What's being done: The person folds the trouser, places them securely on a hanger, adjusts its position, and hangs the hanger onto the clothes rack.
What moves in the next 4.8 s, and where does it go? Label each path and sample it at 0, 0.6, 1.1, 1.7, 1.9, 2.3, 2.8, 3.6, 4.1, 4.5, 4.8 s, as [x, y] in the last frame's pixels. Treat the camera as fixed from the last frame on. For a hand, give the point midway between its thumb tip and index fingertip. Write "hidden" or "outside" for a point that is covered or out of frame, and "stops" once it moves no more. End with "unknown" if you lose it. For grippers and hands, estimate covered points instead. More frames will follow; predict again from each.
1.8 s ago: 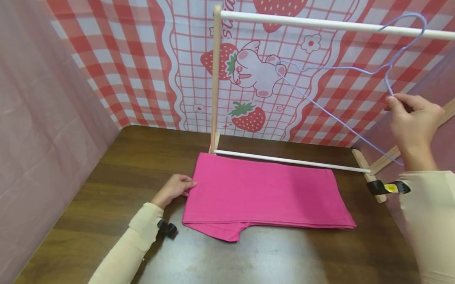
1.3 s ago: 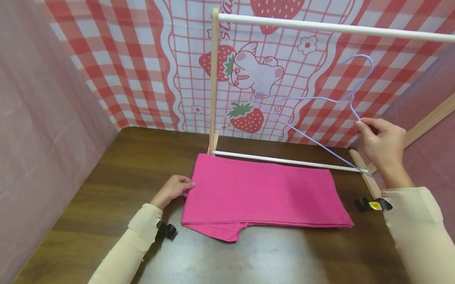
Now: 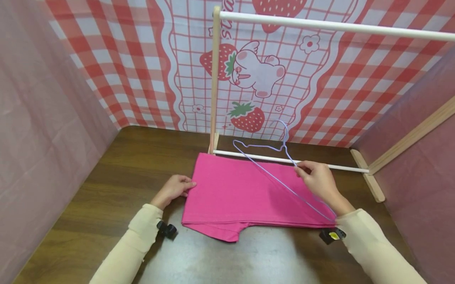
pink trousers: [262, 195] [262, 195] [262, 195] [262, 195] [262, 195] [262, 195] [262, 195] [256, 199] [256, 199] [258, 200] [282, 192]
lavender wire hanger: [282, 164] [280, 165] [274, 166] [267, 173] [260, 177] [249, 181] [238, 184] [232, 184] stops
left hand: [199, 184] [199, 184] [199, 184] [199, 184] [199, 184] [199, 184] [199, 184] [199, 183] [202, 183] [212, 181] [223, 186]
right hand: [299, 168] [290, 162] [277, 152] [277, 156] [272, 160] [265, 164] [256, 171] [252, 174] stops

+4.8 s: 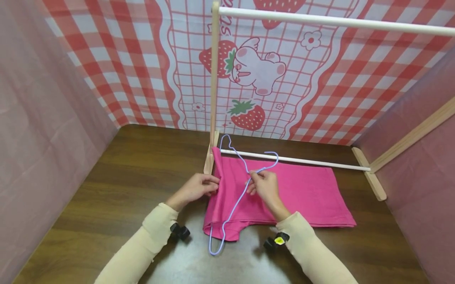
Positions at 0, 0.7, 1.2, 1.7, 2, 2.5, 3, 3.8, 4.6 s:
lavender wire hanger: [235, 182] [235, 183] [235, 183] [234, 183] [233, 183] [232, 183] [231, 183] [228, 184] [216, 184]
left hand: [223, 185] [231, 199] [234, 199] [234, 181] [237, 180] [238, 177] [239, 178] [232, 172] [220, 158]
right hand: [253, 173] [253, 174] [251, 172] [250, 173] [249, 173] [248, 173] [245, 176] [232, 183] [215, 202]

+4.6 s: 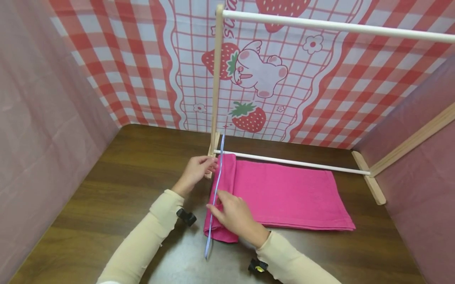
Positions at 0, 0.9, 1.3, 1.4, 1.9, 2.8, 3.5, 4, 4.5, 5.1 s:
pink trousers: [277, 196] [277, 196] [277, 196] [277, 196] [277, 196] [277, 195] [277, 196] [276, 197] [270, 195] [265, 191]
lavender wire hanger: [217, 185] [207, 186] [204, 186] [204, 185] [202, 185] [200, 185] [199, 185] [202, 189] stops
left hand: [220, 159] [217, 159] [214, 160] [213, 160] [210, 160] [206, 159] [206, 159] [208, 163] [209, 165] [211, 165]
right hand: [216, 203] [209, 210] [207, 211] [206, 211] [213, 201] [232, 189] [226, 189] [220, 188] [219, 184] [223, 169]

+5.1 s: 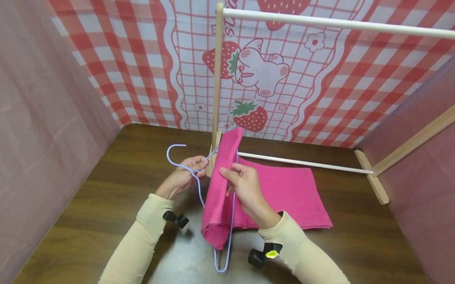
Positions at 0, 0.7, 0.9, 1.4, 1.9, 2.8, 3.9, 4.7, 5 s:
pink trousers: [267, 191] [238, 186] [243, 182] [257, 182] [264, 190] [267, 197] [261, 207] [256, 208] [258, 209]
left hand: [212, 165] [205, 159] [203, 157] [203, 157] [204, 156] stops
right hand: [224, 169] [233, 151] [245, 147] [277, 151] [297, 166] [303, 183] [298, 210] [292, 184] [292, 189]

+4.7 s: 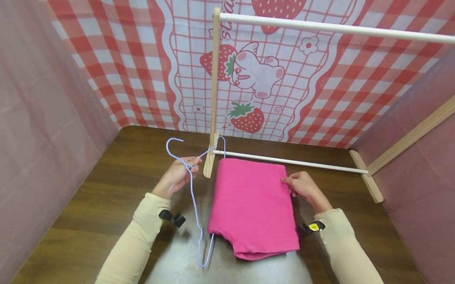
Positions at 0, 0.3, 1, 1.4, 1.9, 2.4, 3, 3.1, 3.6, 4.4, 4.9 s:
right hand: [289, 183] [288, 188] [246, 212] [261, 216] [265, 214] [240, 184] [260, 190] [266, 190] [279, 192] [281, 193] [277, 187]

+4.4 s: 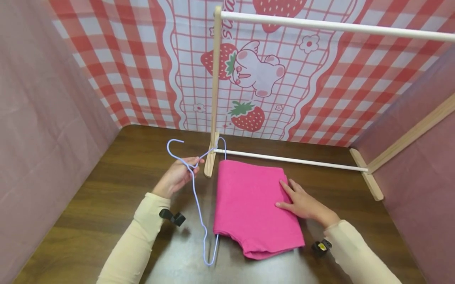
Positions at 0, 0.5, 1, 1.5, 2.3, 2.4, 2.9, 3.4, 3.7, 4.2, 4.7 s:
pink trousers: [256, 208] [256, 208] [256, 208] [256, 208] [256, 205] [258, 205] [261, 203] [271, 184] [272, 171] [294, 151] [295, 132]
lavender wire hanger: [202, 187] [203, 187] [206, 187] [211, 186] [213, 185] [213, 184] [230, 170] [268, 138] [287, 111] [307, 84] [314, 72]
left hand: [206, 160] [208, 161] [213, 161] [217, 161] [221, 160] [222, 159] [237, 145] [264, 107] [278, 84] [292, 58] [302, 45]
right hand: [282, 191] [278, 186] [254, 179] [228, 185] [212, 193] [213, 193] [229, 179] [268, 141] [296, 115] [330, 77] [341, 64]

